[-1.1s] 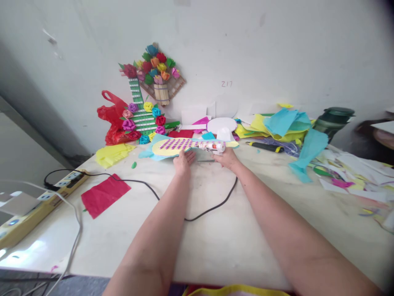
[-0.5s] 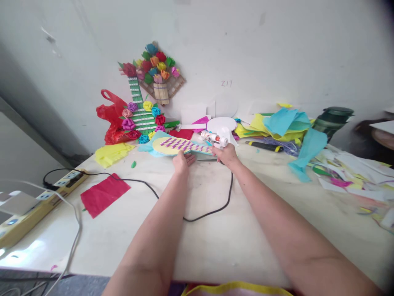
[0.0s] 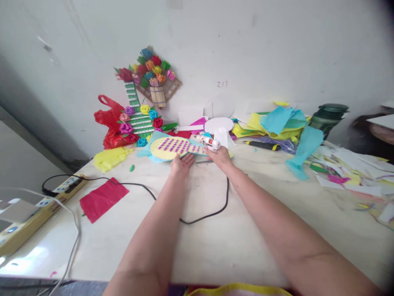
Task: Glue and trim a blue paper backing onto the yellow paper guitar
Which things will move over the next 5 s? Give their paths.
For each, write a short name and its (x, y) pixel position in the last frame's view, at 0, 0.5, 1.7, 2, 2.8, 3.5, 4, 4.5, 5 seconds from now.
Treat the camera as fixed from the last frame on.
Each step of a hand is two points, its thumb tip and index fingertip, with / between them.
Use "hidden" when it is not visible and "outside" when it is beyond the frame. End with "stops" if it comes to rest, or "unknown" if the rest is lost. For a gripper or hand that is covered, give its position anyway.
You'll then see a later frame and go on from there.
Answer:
white hot glue gun: (211, 143) (208, 148) (209, 150) (209, 151) (209, 151) (205, 153) (203, 158) (211, 154) (211, 154)
left hand: (179, 155)/(182, 153) (178, 155)/(183, 151) (180, 153)/(184, 151) (182, 151)/(189, 153) stops
right hand: (204, 150)/(206, 149) (204, 155)/(206, 156) (208, 159)/(209, 158) (208, 159)/(209, 159) (209, 158)/(209, 157) (207, 158)/(208, 155) (208, 159)/(209, 155) (213, 158)/(212, 154) (213, 159)/(213, 155)

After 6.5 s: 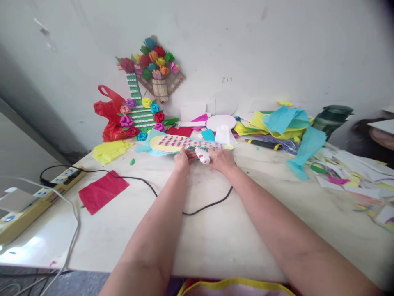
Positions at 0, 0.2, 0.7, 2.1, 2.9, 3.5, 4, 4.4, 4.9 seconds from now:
white hot glue gun: (203, 155) (209, 151) (214, 149) stops

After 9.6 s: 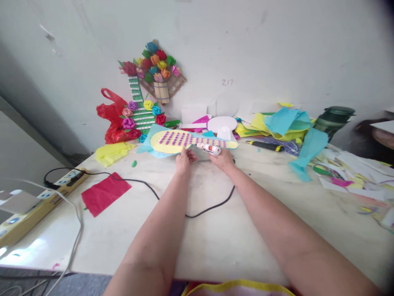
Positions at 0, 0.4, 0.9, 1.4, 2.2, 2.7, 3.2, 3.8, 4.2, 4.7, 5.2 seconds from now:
white hot glue gun: (212, 150) (212, 150) (205, 154) (203, 153) (210, 141) (215, 151) stops

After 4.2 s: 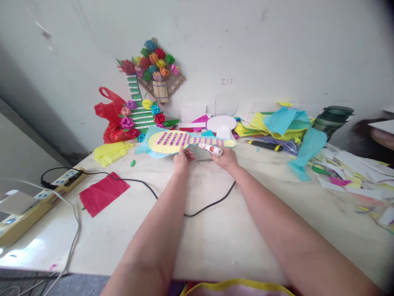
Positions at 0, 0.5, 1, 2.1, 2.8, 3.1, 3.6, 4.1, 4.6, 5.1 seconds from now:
left hand: (183, 147)/(189, 149) (182, 147)/(189, 149) (183, 147)/(190, 150) (185, 147)/(192, 149) (183, 145)/(194, 152) (182, 141)/(183, 153) (184, 158)/(187, 146) (183, 155)/(188, 148) stops
right hand: (213, 155)/(214, 153) (212, 155)/(214, 153) (211, 155)/(212, 153) (210, 154)/(212, 155) (209, 153)/(209, 153) (210, 154)/(210, 153) (211, 157)/(212, 158) (209, 157)/(210, 158) stops

